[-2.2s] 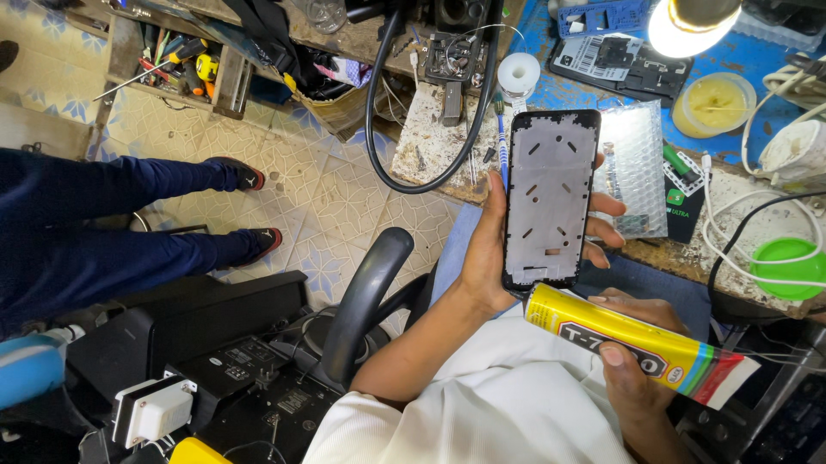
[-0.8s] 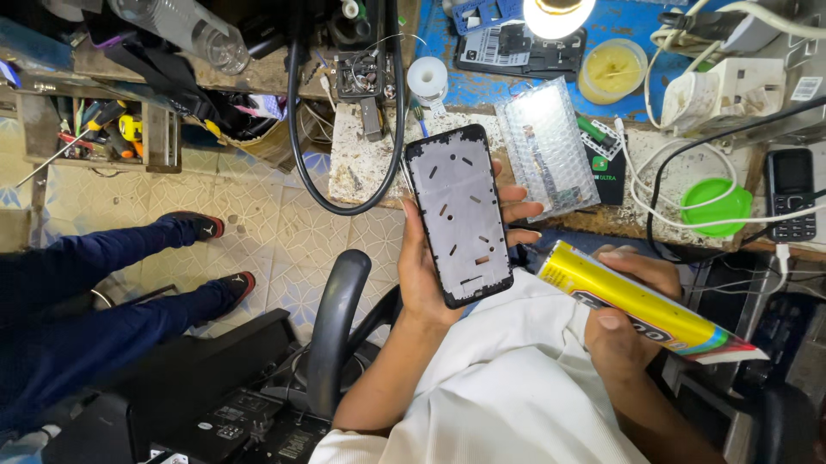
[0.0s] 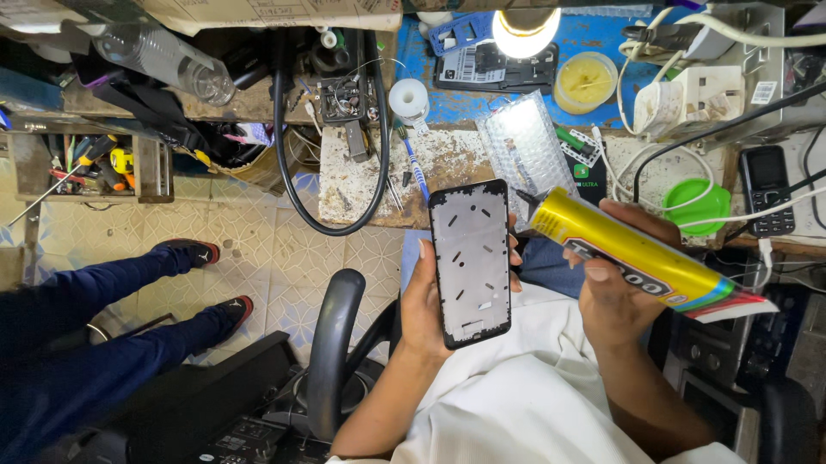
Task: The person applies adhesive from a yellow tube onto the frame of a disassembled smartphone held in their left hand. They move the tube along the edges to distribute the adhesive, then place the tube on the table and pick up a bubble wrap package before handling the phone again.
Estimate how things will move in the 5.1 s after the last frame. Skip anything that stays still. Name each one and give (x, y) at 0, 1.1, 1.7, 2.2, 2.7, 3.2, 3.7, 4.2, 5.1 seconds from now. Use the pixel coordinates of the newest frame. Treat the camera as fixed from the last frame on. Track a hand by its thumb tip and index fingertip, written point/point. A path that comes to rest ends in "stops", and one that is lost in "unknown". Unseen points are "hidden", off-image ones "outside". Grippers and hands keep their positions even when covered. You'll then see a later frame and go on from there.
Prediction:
black and gray smartphone frame: (471, 263) (499, 286) (503, 287) (503, 290) (505, 287) (503, 284) (499, 281) stops
yellow adhesive tube: (632, 258) (621, 303) (619, 309) (621, 308) (627, 304) (632, 304) (634, 310) (678, 308) (675, 288)
left hand: (424, 248)/(505, 228) (450, 266)/(535, 259) (454, 272)/(528, 256) (456, 277)/(523, 257) (457, 278)/(534, 262) (459, 277)/(531, 254) (453, 276)/(524, 255) (450, 267)/(529, 245) (453, 261)/(525, 241)
right hand: (599, 271)/(622, 220) (581, 302)/(612, 266) (577, 308)/(624, 273) (582, 306)/(628, 271) (589, 298)/(631, 268) (591, 294)/(619, 266) (592, 304)/(629, 270) (638, 306)/(650, 270) (633, 283)/(654, 256)

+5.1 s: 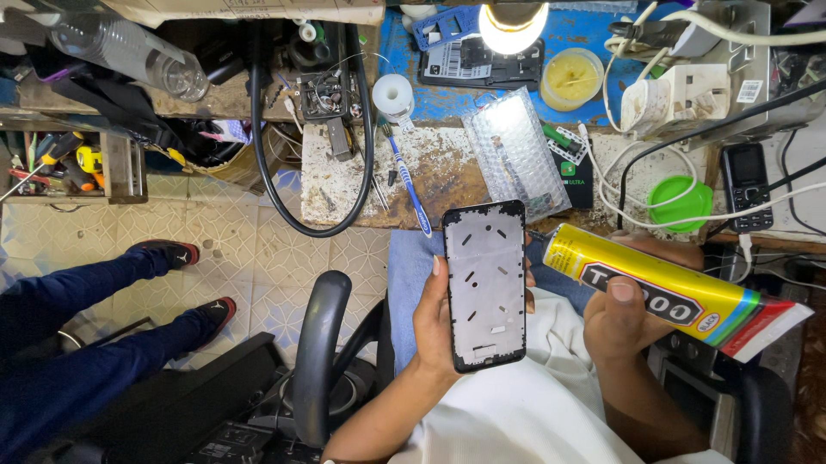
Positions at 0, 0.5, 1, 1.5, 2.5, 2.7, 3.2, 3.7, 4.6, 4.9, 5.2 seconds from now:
black and gray smartphone frame: (485, 285) (485, 285) (487, 287) (482, 286) (488, 305) (497, 305) (506, 293) (496, 269) stops
yellow adhesive tube: (665, 290) (666, 293) (662, 294) (652, 300) (588, 286) (605, 275) (622, 256) (558, 345) (534, 349) (526, 353) (527, 352)
left hand: (441, 265)/(514, 243) (440, 265)/(513, 248) (444, 274)/(516, 257) (441, 283)/(507, 260) (481, 363)/(460, 261) (486, 370)/(471, 265) (400, 258)/(510, 242) (398, 254)/(499, 230) (406, 261)/(498, 233) stops
right hand: (623, 287)/(643, 258) (625, 290)/(641, 261) (619, 293)/(638, 263) (614, 304)/(631, 264) (574, 303)/(600, 245) (590, 295)/(613, 238) (599, 279)/(619, 224) (530, 356)/(556, 310) (507, 359)/(525, 322) (500, 362)/(517, 326) (500, 362)/(517, 325)

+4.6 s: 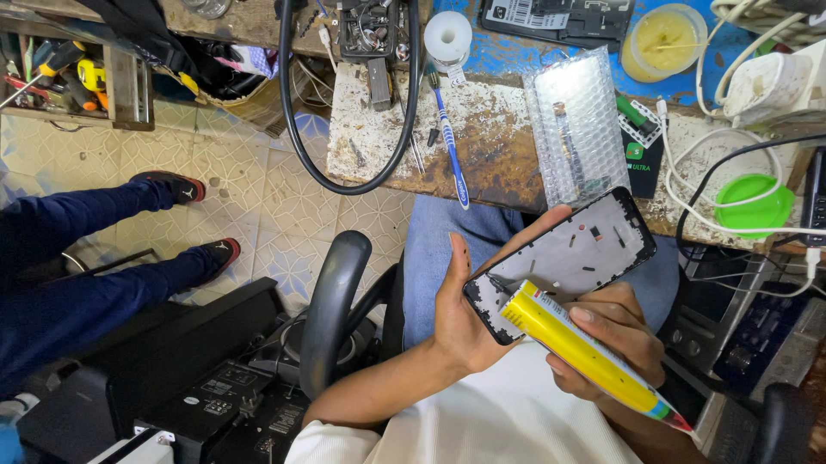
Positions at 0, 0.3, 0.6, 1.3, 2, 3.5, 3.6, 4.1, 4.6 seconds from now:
yellow adhesive tube: (590, 354) (581, 358) (582, 357) (603, 353) (610, 353) (630, 342) (631, 342) (632, 342) (639, 337)
left hand: (456, 239)/(566, 219) (456, 242)/(565, 220) (457, 244)/(564, 219) (460, 246)/(567, 219) (464, 247)/(569, 218) (470, 249)/(574, 220) stops
right hand: (555, 360)/(583, 323) (548, 362)/(574, 327) (548, 363)/(574, 326) (566, 361)/(594, 323) (572, 359)/(600, 319) (591, 350)/(622, 314) (591, 350)/(622, 314) (594, 348)/(625, 314) (602, 345)/(631, 310)

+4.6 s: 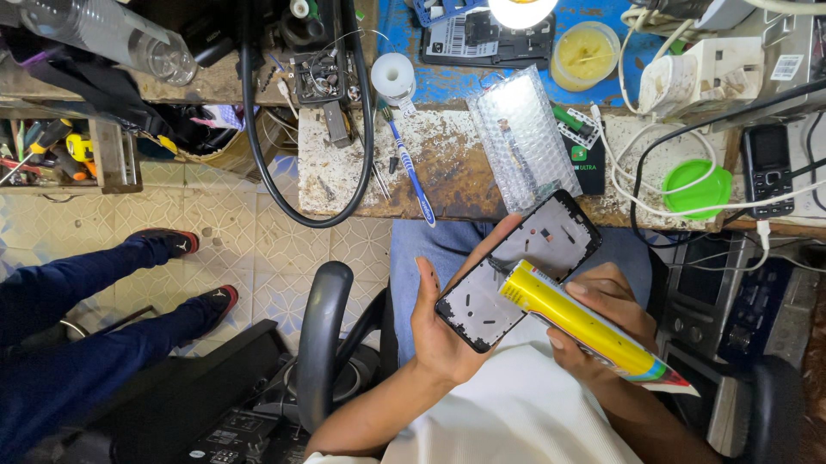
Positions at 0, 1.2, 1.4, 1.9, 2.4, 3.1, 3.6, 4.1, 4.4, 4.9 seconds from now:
yellow adhesive tube: (590, 325) (599, 320) (601, 319) (610, 313) (614, 316) (620, 309) (623, 308) (623, 307) (631, 305) (639, 301)
right hand: (558, 337)/(581, 301) (564, 334)/(588, 296) (566, 332)/(592, 294) (574, 329)/(602, 289) (578, 329)/(609, 291) (582, 324)/(611, 284) (588, 322)/(617, 284) (588, 319)/(619, 283) (596, 319)/(627, 282) (603, 316)/(636, 280)

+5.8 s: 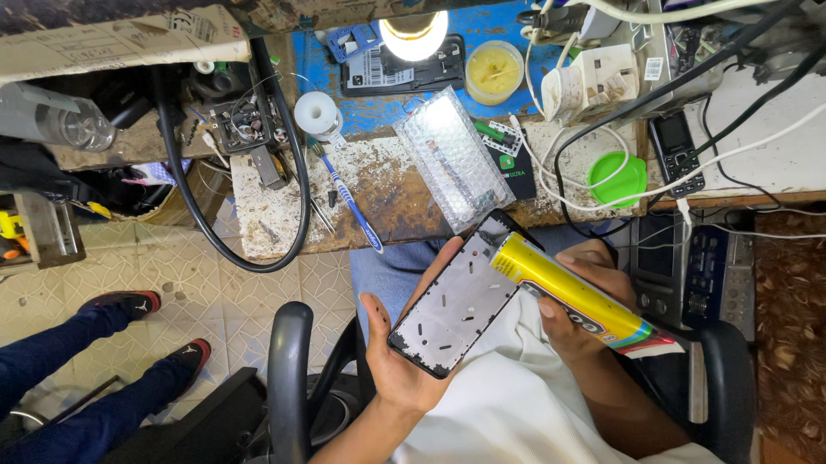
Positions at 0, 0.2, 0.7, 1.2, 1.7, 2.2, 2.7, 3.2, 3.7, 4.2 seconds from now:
black and gray smartphone frame: (465, 293) (465, 294) (466, 296) (456, 275) (449, 281) (439, 288) (436, 290) (442, 289) stops
yellow adhesive tube: (578, 294) (584, 288) (596, 285) (642, 243) (531, 340) (512, 349) (513, 349) (512, 354) (552, 287) (526, 342)
left hand: (364, 301)/(457, 252) (367, 301)/(459, 250) (367, 300)/(463, 252) (350, 281)/(442, 236) (356, 278)/(441, 240) (341, 289)/(449, 241) (339, 292)/(452, 242) (346, 289)/(452, 242) (344, 281)/(447, 240) (365, 276)/(445, 248)
right hand: (550, 310)/(575, 273) (553, 306)/(581, 270) (563, 300)/(592, 264) (664, 268)/(621, 235) (507, 369)/(516, 314) (486, 373)/(499, 321) (487, 376)/(499, 321) (487, 380)/(497, 326) (582, 307)/(545, 313) (497, 361)/(504, 314)

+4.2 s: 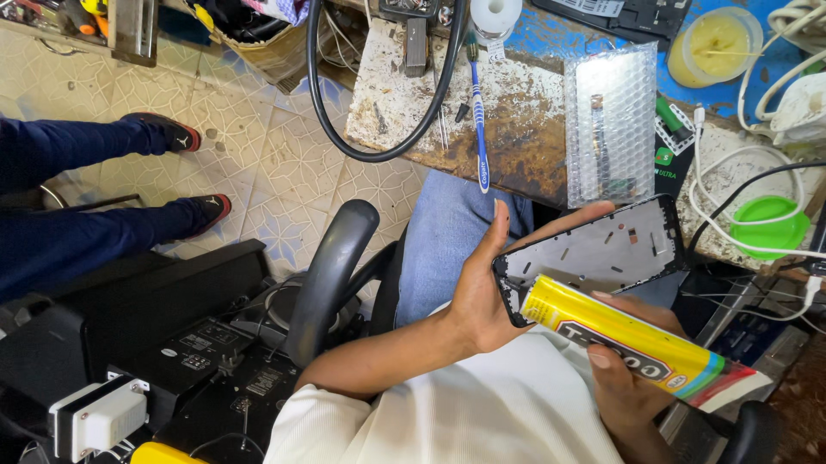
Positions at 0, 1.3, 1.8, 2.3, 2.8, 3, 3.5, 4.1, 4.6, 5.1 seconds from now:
black and gray smartphone frame: (589, 258) (588, 258) (590, 260) (582, 242) stops
yellow adhesive tube: (638, 345) (631, 346) (627, 341) (714, 326) (651, 349) (647, 349) (645, 350) (647, 350) (648, 350) (650, 357)
left hand: (503, 206)/(611, 216) (502, 205)/(608, 215) (507, 210)/(612, 218) (485, 199)/(593, 198) stops
right hand: (601, 351)/(615, 308) (596, 354)/(611, 311) (589, 351)/(609, 307) (729, 342)/(707, 320) (634, 357)/(619, 325) (626, 356)/(619, 326) (621, 355)/(620, 327) (621, 357)/(624, 329) (621, 357)/(622, 326) (626, 363)/(624, 330)

